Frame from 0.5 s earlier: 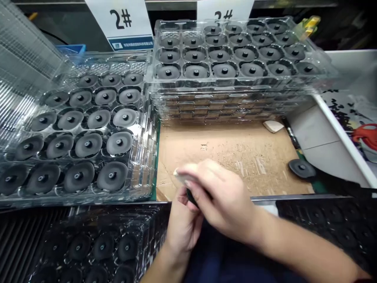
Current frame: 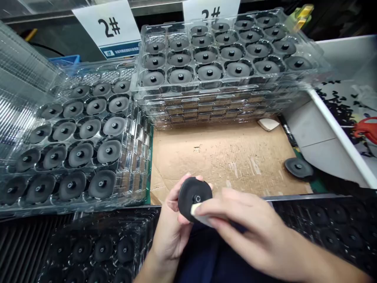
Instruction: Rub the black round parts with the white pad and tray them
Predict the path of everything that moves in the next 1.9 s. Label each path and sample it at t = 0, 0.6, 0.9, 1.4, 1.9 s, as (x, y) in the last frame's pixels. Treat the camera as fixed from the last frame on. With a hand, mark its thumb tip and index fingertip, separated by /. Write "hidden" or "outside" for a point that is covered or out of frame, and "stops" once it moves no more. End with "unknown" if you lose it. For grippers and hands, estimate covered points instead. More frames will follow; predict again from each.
black round plastic part: (196, 199) (207, 166) (208, 159) (207, 162) (201, 164)
white triangular pad: (201, 214) (229, 169) (236, 160) (229, 162) (221, 172)
left hand: (191, 213)/(191, 175) (200, 170)/(201, 157) (205, 160)/(198, 149) (208, 163)/(197, 150) (202, 166)/(193, 152)
right hand: (208, 214)/(190, 212) (226, 177)/(225, 166) (230, 168)/(225, 158) (227, 172)/(216, 167) (222, 176)/(211, 170)

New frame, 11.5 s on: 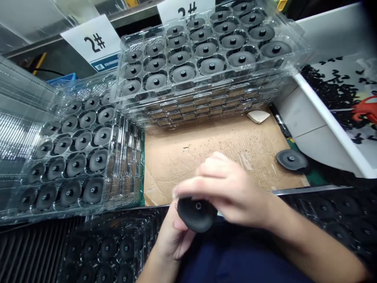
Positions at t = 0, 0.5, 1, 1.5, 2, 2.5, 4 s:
black round plastic part: (197, 209) (199, 200) (198, 200) (198, 201) (189, 191) (188, 191) hidden
white triangular pad: (177, 193) (224, 182) (178, 220) (186, 176) (217, 171) (173, 202) (164, 204)
right hand: (195, 193)/(174, 197) (225, 183)/(216, 177) (202, 208)/(179, 211) (206, 180)/(187, 180) (214, 177)/(204, 167) (195, 214)/(176, 207) (174, 214)/(162, 212)

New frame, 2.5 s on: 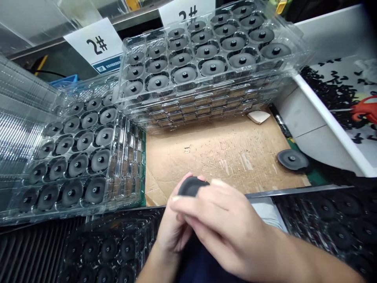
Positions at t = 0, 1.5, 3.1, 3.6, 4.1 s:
black round plastic part: (192, 189) hidden (182, 192) (190, 204) hidden
white triangular pad: (178, 200) (168, 203) (159, 206) (209, 207) (164, 221)
left hand: (197, 205)/(192, 177) (185, 206)/(196, 188) (183, 206)/(180, 181) (192, 219)/(186, 180) unknown
right hand: (200, 211)/(181, 205) (180, 211)/(167, 210) (183, 222)/(165, 210) (208, 210)/(192, 206) (183, 216)/(166, 217)

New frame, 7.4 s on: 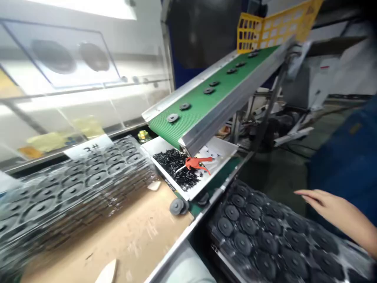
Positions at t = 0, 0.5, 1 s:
black round plastic part: (173, 118) (173, 118) (118, 188)
right hand: (306, 197)/(297, 196) (172, 123)/(166, 112) (124, 192)/(105, 170)

